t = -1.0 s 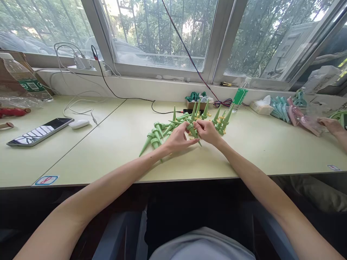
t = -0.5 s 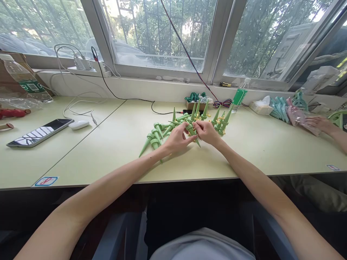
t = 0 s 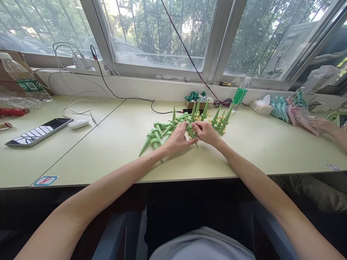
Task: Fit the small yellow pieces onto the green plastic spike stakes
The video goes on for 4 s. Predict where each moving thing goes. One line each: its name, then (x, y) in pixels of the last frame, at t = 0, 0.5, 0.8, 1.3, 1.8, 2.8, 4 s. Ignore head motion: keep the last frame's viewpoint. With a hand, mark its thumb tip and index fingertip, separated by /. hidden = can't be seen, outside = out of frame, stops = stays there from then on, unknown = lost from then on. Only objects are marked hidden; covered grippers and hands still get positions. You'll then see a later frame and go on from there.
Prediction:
left hand: (197, 140)/(191, 128) (194, 140)/(191, 128) (191, 137)/(190, 126) (191, 135)/(190, 127) stops

